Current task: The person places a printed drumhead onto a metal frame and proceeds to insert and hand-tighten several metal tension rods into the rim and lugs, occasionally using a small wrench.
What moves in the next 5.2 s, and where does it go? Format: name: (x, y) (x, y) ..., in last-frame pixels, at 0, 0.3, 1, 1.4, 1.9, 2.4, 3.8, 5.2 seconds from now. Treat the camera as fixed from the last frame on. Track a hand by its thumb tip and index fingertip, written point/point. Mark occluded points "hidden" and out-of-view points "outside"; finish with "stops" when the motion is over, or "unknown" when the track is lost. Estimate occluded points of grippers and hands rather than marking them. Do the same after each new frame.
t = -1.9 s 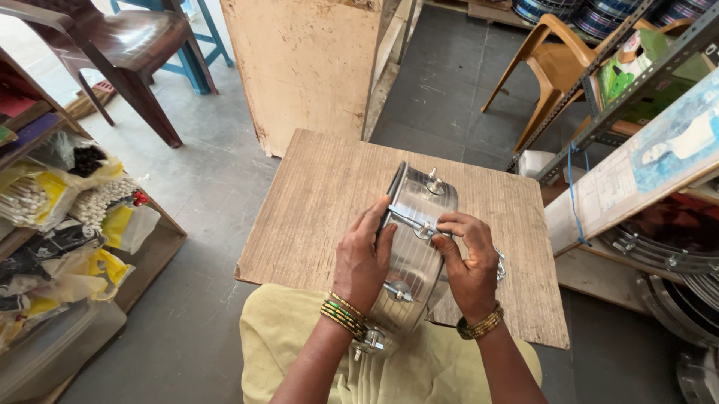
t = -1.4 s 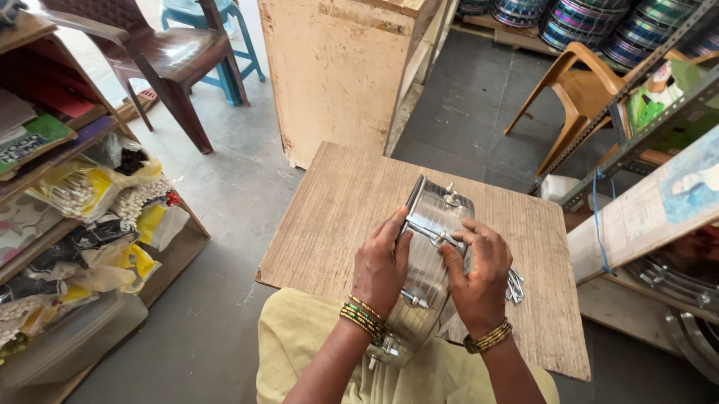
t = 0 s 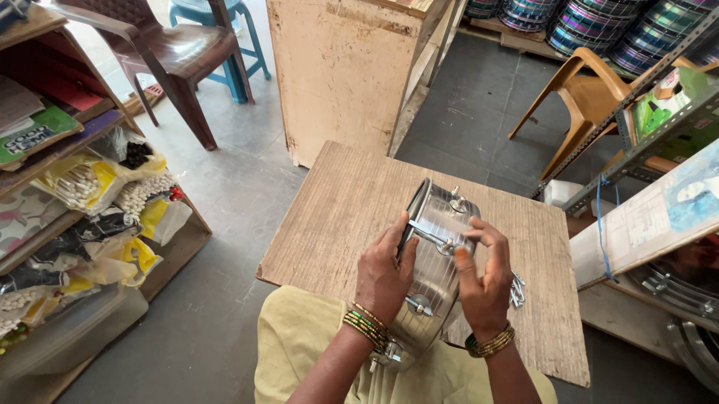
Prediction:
metal tension rod: (435, 239) (434, 238) (433, 238) (433, 241) (437, 246) (441, 246) (429, 232) (424, 228)
left hand: (413, 239)/(406, 211) (412, 239)/(405, 211) (413, 241)/(408, 212) (412, 241)/(406, 211) (414, 244)/(407, 214) (419, 249)/(412, 218) (409, 237)/(401, 208) (400, 217)/(392, 202)
right hand: (460, 247)/(466, 238) (477, 252)/(470, 240) (474, 259)/(460, 240) (482, 269)/(473, 245) (458, 260)/(464, 247) (452, 257)/(461, 250) (444, 244)/(452, 234) (438, 236)/(445, 222)

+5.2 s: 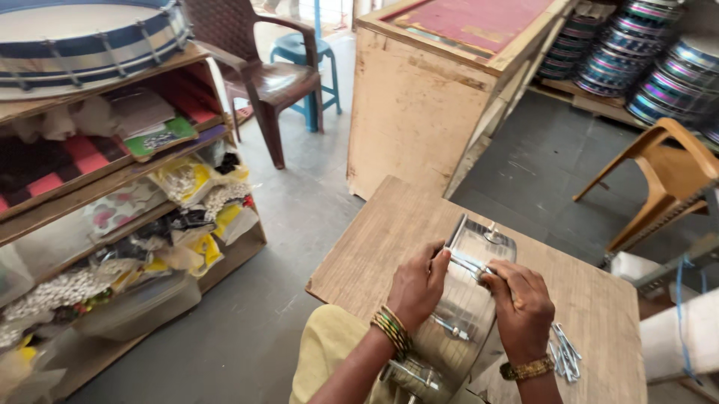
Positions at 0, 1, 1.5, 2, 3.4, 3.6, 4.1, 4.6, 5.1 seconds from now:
steel drum with printed drumhead: (458, 305) (441, 308) (445, 310) (463, 312) (468, 310) (468, 306) (480, 311) stops
metal tension rod: (470, 266) (457, 360) stops
left hand: (447, 252)/(440, 237) (431, 241)/(425, 230) (434, 251)/(430, 238) (442, 302)/(428, 256) (436, 296)/(429, 279) (439, 290)/(430, 271) (456, 286)/(448, 263) (456, 284)/(448, 258) (457, 284)/(446, 256)
right hand: (483, 275)/(491, 263) (454, 342)/(450, 346) (452, 336)/(446, 338) (463, 310)/(448, 308) (559, 352)/(561, 347) (558, 356)/(558, 356) (540, 355)/(538, 348) stops

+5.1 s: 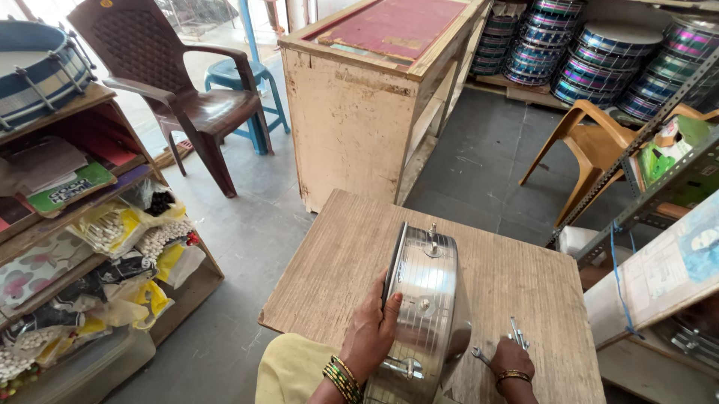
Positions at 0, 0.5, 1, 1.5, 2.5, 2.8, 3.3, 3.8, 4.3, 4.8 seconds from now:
steel drum with printed drumhead: (425, 314) (422, 322) (420, 322) (408, 324) (413, 320) (409, 320) (412, 320) (417, 319) (421, 319) (424, 315)
metal tension rod: hidden (552, 325) (487, 306) (439, 301) (448, 314) (409, 305) (415, 305) stops
left hand: (397, 294)/(387, 267) (401, 297)/(392, 269) (404, 298)/(391, 268) (399, 300)/(387, 268) (401, 303)/(385, 267) (408, 309)/(383, 265) (398, 306)/(385, 269) (396, 315)/(385, 269) stops
right hand: (502, 349)/(503, 346) (551, 326)/(567, 307) (499, 305)/(501, 282) (447, 300)/(445, 280) (463, 323)/(471, 308) (434, 318)/(441, 307) (435, 314)/(446, 305) (439, 312)/(455, 300) (443, 304)/(471, 273) (441, 296)/(466, 265)

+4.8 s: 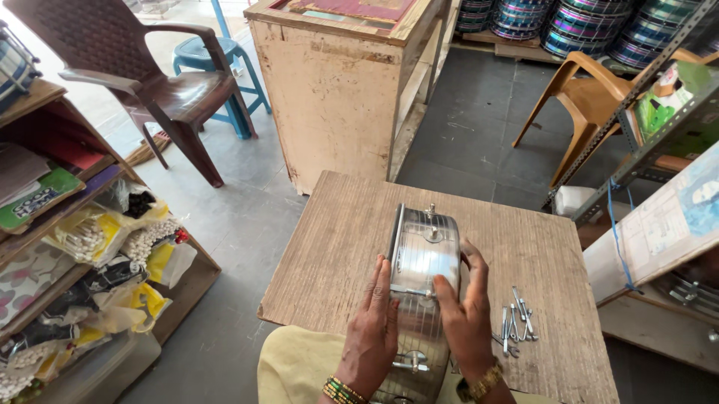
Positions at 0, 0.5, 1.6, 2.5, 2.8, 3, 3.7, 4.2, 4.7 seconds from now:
left hand: (393, 301)/(382, 258) (395, 301)/(387, 261) (391, 302)/(375, 258) (394, 304)/(378, 260) (395, 306)/(381, 262) (395, 307)/(380, 262) (407, 310)/(381, 262) stops
right hand: (439, 278)/(463, 243) (439, 265)/(460, 237) (436, 298)/(439, 292) (437, 294)/(437, 288) (438, 297)/(438, 290) (432, 310)/(446, 291) (440, 295)/(440, 293) (437, 307)/(440, 294) (437, 305)/(442, 296)

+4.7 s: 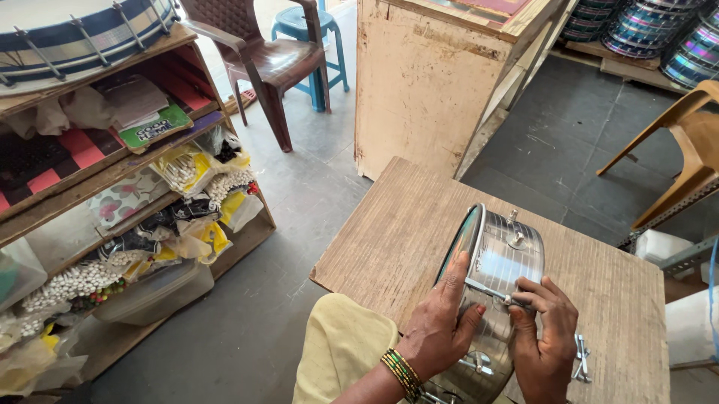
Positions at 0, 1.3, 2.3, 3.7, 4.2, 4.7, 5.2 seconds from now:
steel drum with printed drumhead: (490, 303) (490, 308) (487, 301) (476, 312) (487, 315) (501, 293) (516, 295)
metal tension rod: (491, 292) (495, 290) (501, 298) hidden (443, 373) stops
left hand: (479, 307)/(460, 249) (485, 307)/(462, 248) (509, 252)/(473, 206) (452, 292)/(450, 258) (445, 324)/(449, 284) (462, 298)/(453, 260) (476, 301)/(466, 262)
right hand: (511, 306)/(517, 298) (516, 301)/(519, 293) (515, 289)/(517, 284) (484, 314)/(465, 310) (490, 302)/(469, 298) (545, 369)/(542, 364) (548, 380)/(558, 381)

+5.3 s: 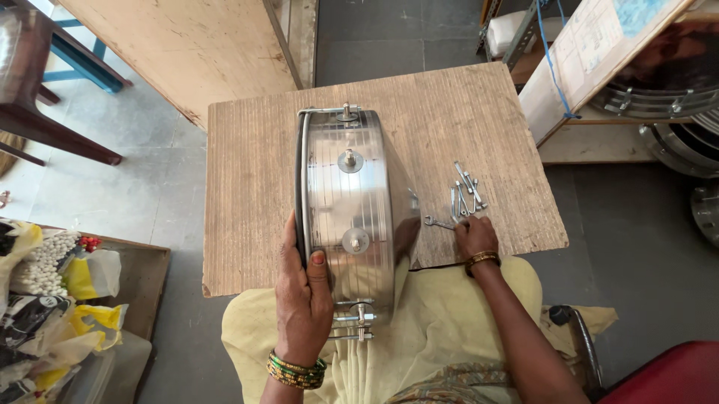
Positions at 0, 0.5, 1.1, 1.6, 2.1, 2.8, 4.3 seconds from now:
steel drum with printed drumhead: (354, 218) (355, 220) (341, 226) (335, 234) (316, 246) (309, 244) (334, 239)
metal tension rod: hidden (433, 236) (457, 203) (412, 227) (336, 233) (328, 223) (319, 228)
left hand: (315, 250)/(289, 212) (319, 247)/(294, 209) (309, 243)/(280, 204) (311, 234)/(276, 197) (299, 238)/(264, 203) (293, 237)/(251, 204) (311, 239)/(268, 204)
right hand: (457, 227)/(463, 226) (452, 231)/(446, 225) (452, 213)/(454, 213) (428, 230)/(429, 218) (348, 235)/(351, 219) (341, 221)/(331, 205) (356, 224)/(359, 213)

